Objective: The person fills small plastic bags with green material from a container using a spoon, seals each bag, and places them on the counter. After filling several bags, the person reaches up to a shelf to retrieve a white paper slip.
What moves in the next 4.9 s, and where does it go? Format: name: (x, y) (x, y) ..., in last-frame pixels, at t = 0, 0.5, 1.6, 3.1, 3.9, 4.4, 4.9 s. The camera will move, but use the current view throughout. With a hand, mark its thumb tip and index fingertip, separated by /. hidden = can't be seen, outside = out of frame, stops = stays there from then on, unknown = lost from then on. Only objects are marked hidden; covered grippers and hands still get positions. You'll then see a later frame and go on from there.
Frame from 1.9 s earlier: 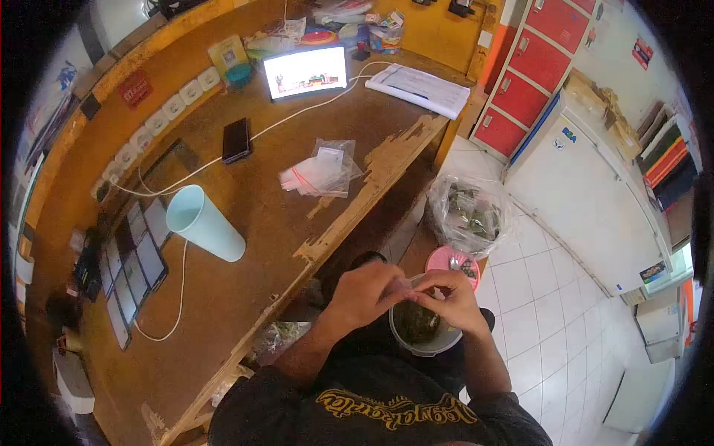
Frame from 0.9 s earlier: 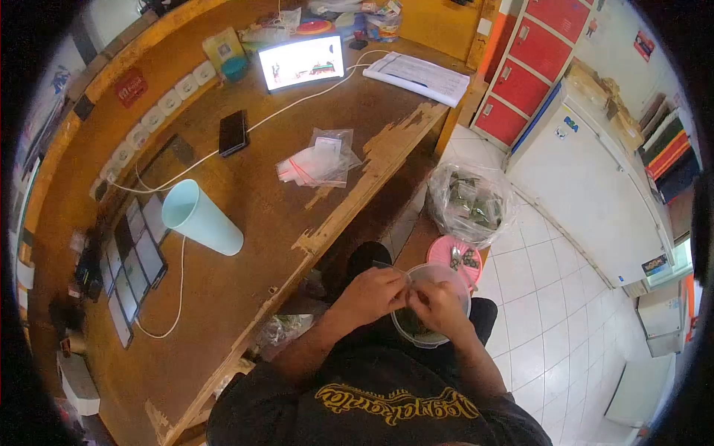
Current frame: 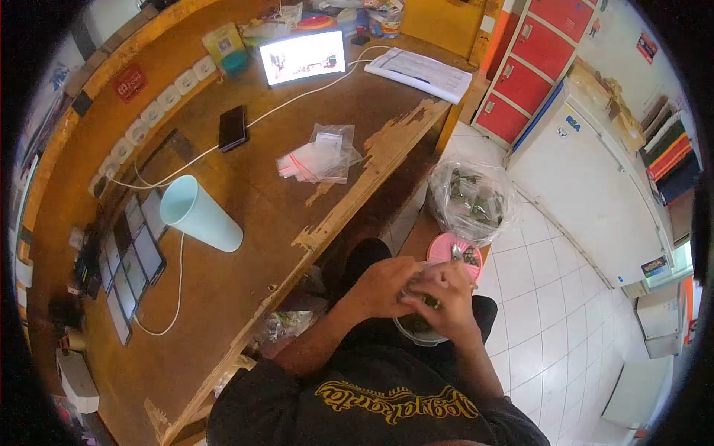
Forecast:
small clear zip bag: (425, 279) (424, 278) (378, 269) (393, 284) (427, 291) (433, 293) (416, 278)
dark-handled spoon: hidden hidden (422, 287) (453, 285) (436, 294) (439, 297) hidden
left hand: (419, 303)/(419, 269) (400, 265)/(406, 274) (383, 280)/(383, 260) (404, 294)/(401, 273) (436, 297)/(435, 279) (439, 302)/(440, 266) (424, 287)/(414, 255)
right hand: (420, 285)/(423, 283) (448, 287)/(449, 283) (419, 297)/(415, 291) (472, 276)/(462, 278) (461, 304)/(455, 299) (460, 306)/(455, 304) (418, 317)/(420, 305)

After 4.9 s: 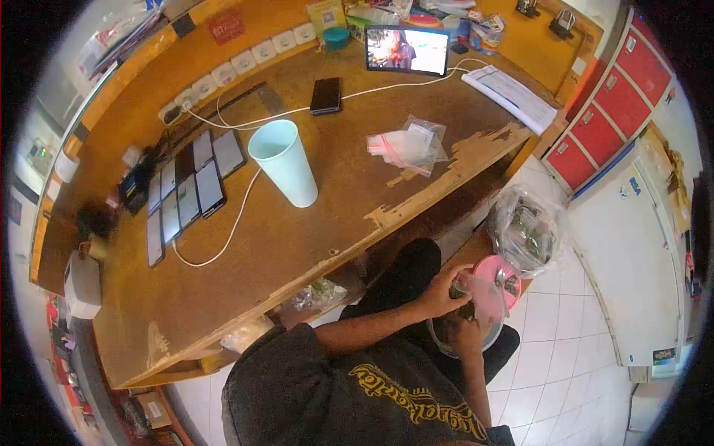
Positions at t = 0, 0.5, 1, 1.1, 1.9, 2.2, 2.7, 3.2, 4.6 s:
small clear zip bag: (465, 285) (479, 294) (486, 295) (487, 295) (515, 246) hidden hidden hidden hidden
small clear zip bag: hidden hidden hidden hidden hidden hidden (469, 159) (492, 254) (428, 273)
left hand: (469, 296)/(471, 263) (481, 309)/(485, 275) (485, 301)/(484, 299) (486, 303)/(485, 300) (499, 240)/(498, 226) (466, 175)/(439, 148) (463, 169)/(452, 160) (493, 252)/(478, 238) (88, 165)/(73, 178)
right hand: (451, 325)/(456, 314) (487, 310)/(491, 305) (490, 316)/(494, 312) (493, 314)/(495, 311) (531, 259)/(532, 255) (552, 236)/(560, 230) (526, 256)/(537, 241) (508, 270)/(511, 271) (446, 288)/(454, 288)

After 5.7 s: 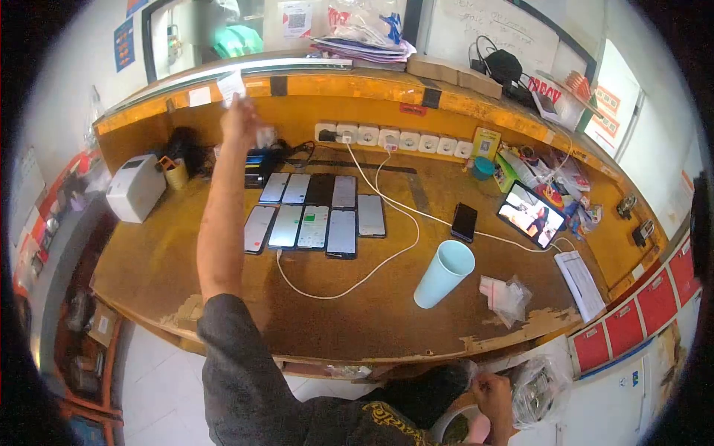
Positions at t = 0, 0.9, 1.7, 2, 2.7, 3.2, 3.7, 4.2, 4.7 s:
small clear zip bag: (471, 375) (475, 367) (470, 364) (472, 366) (494, 404) (491, 427) (498, 417) (499, 425) (506, 421)
white paper slip: (231, 87) (208, 42) (195, 56) hidden hidden hidden hidden hidden hidden
left hand: (235, 92)/(244, 101) (203, 51)/(201, 50) (206, 57)/(199, 58) (211, 68)/(209, 63) (391, 358)/(406, 338) (483, 429)/(479, 427) (495, 417)/(499, 410) (485, 436)/(506, 417) (497, 413)/(484, 421)
right hand: (474, 383)/(477, 382) (476, 374)/(479, 376) (467, 370)/(472, 372) (471, 375)/(475, 377) (485, 396)/(491, 398) (480, 434)/(485, 437) (496, 427)/(496, 434) (501, 424)/(506, 426) (512, 433)/(517, 428)

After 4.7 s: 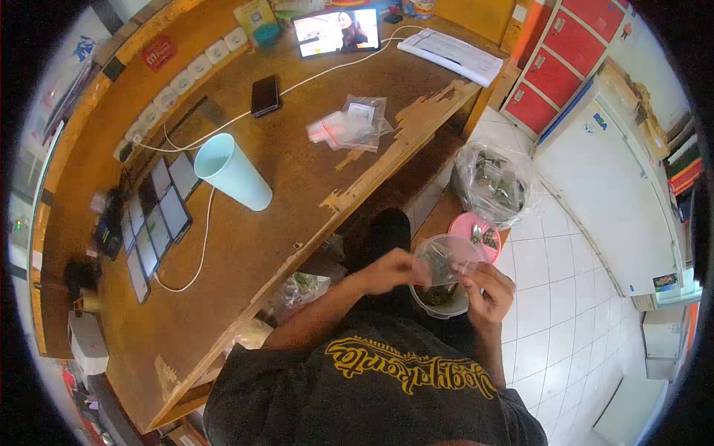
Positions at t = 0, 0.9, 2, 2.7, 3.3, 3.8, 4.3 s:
small clear zip bag: (442, 265) (378, 273) (393, 273) (403, 269) (459, 266) (441, 254) (452, 261)
dark-handled spoon: hidden hidden (432, 262) (464, 266) (470, 270) hidden hidden
left hand: (422, 261)/(418, 277) (369, 252)/(399, 251) (399, 269)/(401, 254) (408, 277)/(411, 256) (463, 273)/(468, 245) (436, 237)/(446, 237) (444, 253)/(446, 255)
right hand: (461, 276)/(462, 269) (450, 277)/(446, 269) (432, 255)/(430, 255) (478, 258)/(468, 261) (481, 271)/(483, 269) (426, 295)/(437, 288) (462, 266)/(463, 262)

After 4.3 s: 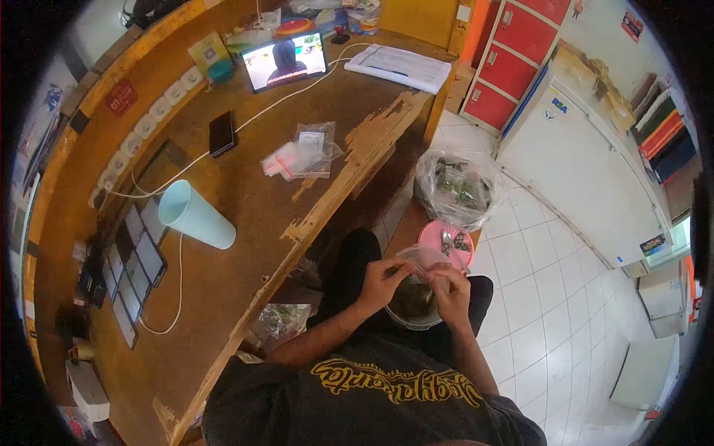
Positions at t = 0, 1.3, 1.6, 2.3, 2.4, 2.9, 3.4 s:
small clear zip bag: (417, 273) (396, 241) (459, 188) hidden hidden hidden hidden
small clear zip bag: hidden hidden hidden (307, 135) (315, 149) (375, 261) (390, 258)
left hand: (409, 267)/(412, 268) (376, 232)/(382, 232) (365, 239)/(366, 226) (356, 268)/(358, 259) (336, 254)/(335, 241) (366, 259)/(362, 252) (383, 269)/(381, 259)
right hand: (428, 276)/(428, 272) (414, 244)/(414, 241) (468, 196)/(473, 188) (311, 147)/(314, 143) (319, 152)/(318, 147) (389, 259)/(381, 249) (388, 269)/(389, 268)

